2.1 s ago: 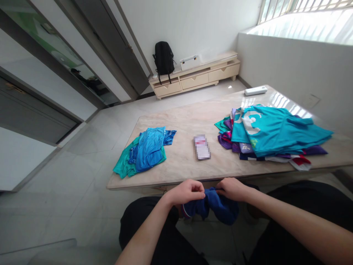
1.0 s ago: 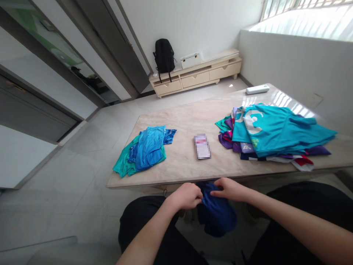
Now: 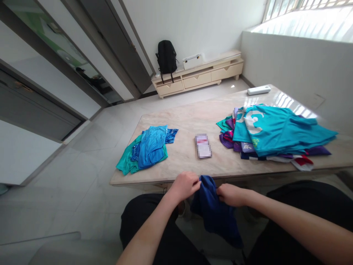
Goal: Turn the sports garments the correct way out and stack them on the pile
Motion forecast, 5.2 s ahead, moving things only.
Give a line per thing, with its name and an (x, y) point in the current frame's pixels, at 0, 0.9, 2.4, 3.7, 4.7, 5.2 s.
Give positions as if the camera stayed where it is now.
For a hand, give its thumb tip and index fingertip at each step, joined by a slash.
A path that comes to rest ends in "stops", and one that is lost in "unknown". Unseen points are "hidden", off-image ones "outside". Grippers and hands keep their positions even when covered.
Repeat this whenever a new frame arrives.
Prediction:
navy polo shirt with striped trim: (214, 209) (218, 196) (222, 200) (220, 202) (190, 185) (191, 179)
left hand: (201, 184)/(198, 188) (215, 201)/(203, 202) unknown
right hand: (220, 199)/(223, 203) (212, 179)/(216, 185) (217, 172)/(218, 182) (215, 182)/(213, 186) (226, 190)/(225, 189) (221, 182)/(223, 182)

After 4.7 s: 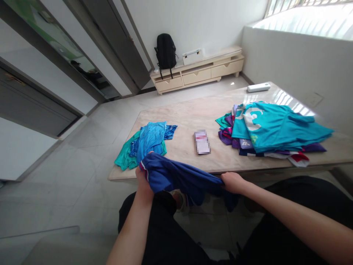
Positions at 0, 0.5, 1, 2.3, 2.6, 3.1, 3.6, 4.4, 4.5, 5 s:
navy polo shirt with striped trim: (189, 180) (190, 174) (207, 197) (213, 185) (202, 194) (212, 187) (225, 168) (227, 166) (227, 166) (223, 167)
right hand: (224, 185)/(223, 184) (219, 177)/(221, 177) (205, 192)/(203, 188) unknown

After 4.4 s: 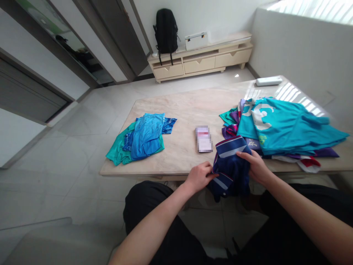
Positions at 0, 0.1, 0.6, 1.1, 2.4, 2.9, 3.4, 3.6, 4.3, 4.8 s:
navy polo shirt with striped trim: (232, 169) (232, 169) (227, 170) (221, 172) (213, 185) (211, 184) (218, 185) (214, 189) (214, 188) (218, 198)
left hand: (219, 176)/(217, 174) (214, 171)/(214, 172) (208, 168)/(211, 162) (195, 155)/(194, 155) (205, 165)/(204, 170) (201, 164)/(201, 170) (214, 166)/(213, 174) (209, 162)/(210, 171) (213, 176)/(211, 171) (206, 182)/(206, 173)
right hand: (235, 152)/(234, 151) (237, 151)/(236, 150) (234, 152)/(233, 151) (230, 156)/(228, 155) (215, 164)/(219, 167) (214, 165)/(217, 167) (215, 168)/(213, 166) (215, 171)/(210, 166) (222, 177)/(216, 159) (219, 181)/(216, 178)

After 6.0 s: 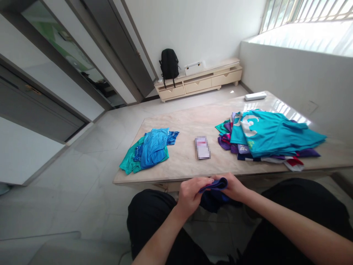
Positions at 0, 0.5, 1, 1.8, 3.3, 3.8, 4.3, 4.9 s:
navy polo shirt with striped trim: (214, 195) (216, 214) (230, 220) (254, 208) (251, 167) (241, 126) (248, 103) (230, 159)
left hand: (207, 188)/(213, 183) (205, 207)/(202, 201) (197, 215)/(201, 212) (211, 226)/(214, 218) (191, 173)/(192, 172) (179, 122)/(180, 122) (183, 96)/(183, 97) (193, 152)/(196, 153)
right hand: (212, 187)/(208, 185) (219, 204)/(207, 197) (257, 209)/(248, 201) (289, 191)/(288, 187) (309, 102)/(311, 95) (330, 3)/(323, 24) outside (275, 177)/(259, 172)

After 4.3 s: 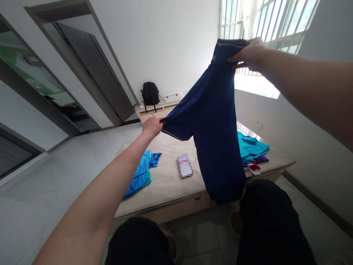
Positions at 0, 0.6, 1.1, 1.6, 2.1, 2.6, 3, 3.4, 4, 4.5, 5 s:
navy polo shirt with striped trim: (215, 125) (210, 173) (210, 181) (228, 218) (227, 227) (231, 219) (238, 212) (226, 197) (228, 101) (223, 145) (223, 145)
light blue sports shirt: (141, 174) (141, 174) (141, 174) (141, 174) (141, 174) (141, 174) (141, 174) (141, 174) (141, 174) (141, 174) (133, 172)
left hand: (165, 122)/(165, 123) (177, 171)/(180, 172) (187, 189)/(186, 175) (213, 225)/(217, 214) (230, 244)/(227, 234) (211, 225)/(217, 216) (221, 215)/(223, 213) (203, 170)/(203, 168) (207, 98)/(207, 99) (209, 191)/(212, 186) (138, 186)/(138, 186)
right hand: (242, 33)/(240, 58) (245, 182)/(234, 180) (223, 164)/(223, 162) unknown

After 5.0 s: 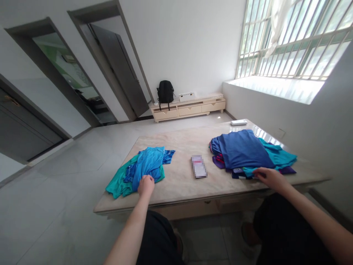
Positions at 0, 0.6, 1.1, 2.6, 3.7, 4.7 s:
light blue sports shirt: (149, 165) (162, 173) (201, 199) (198, 208) (208, 206) (224, 196)
left hand: (152, 179)/(152, 179) (188, 182)/(189, 184) (208, 210)/(211, 209) (175, 182)/(176, 187) (203, 189)/(203, 193) (219, 201)/(213, 195)
right hand: (256, 174)/(253, 174) (216, 179)/(208, 185) (210, 224)/(208, 224) (217, 218)/(220, 215) unknown

